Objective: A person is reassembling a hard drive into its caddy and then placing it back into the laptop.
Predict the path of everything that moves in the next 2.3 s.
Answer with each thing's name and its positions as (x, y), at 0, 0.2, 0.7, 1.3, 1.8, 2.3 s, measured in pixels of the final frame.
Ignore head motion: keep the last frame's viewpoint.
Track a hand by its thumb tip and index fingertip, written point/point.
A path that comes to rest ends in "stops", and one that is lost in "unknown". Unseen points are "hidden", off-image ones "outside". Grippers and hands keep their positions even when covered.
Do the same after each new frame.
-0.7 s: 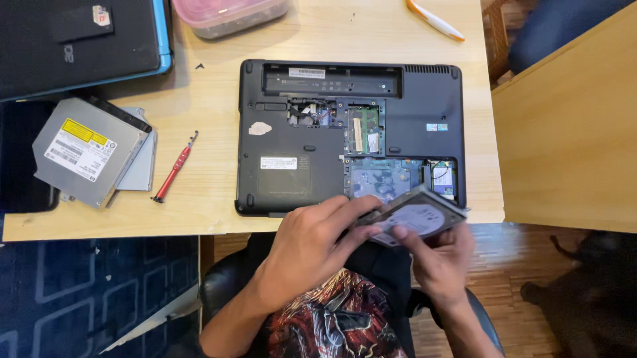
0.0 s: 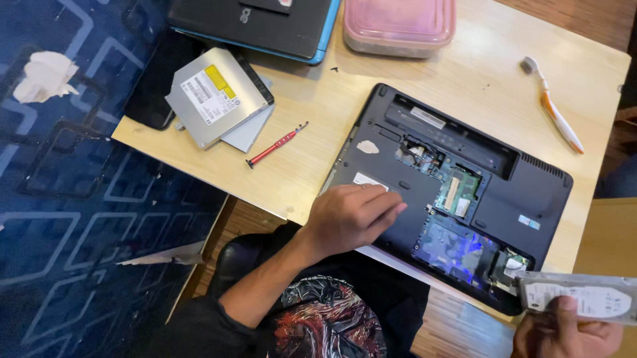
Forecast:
hard drive in metal caddy: (579, 298) (523, 285) (420, 193) (425, 196) stops
red precision screwdriver: (275, 146) (275, 146) (275, 146) (276, 128) hidden hidden
left hand: (402, 208)/(395, 207) (383, 220)/(383, 215) (278, 148)/(272, 144) (270, 126)/(267, 128) (294, 108)/(287, 109) (293, 108)/(286, 109)
right hand: (567, 293)/(574, 298) (506, 280)/(525, 278) (417, 200)/(432, 189) (421, 204)/(439, 189) stops

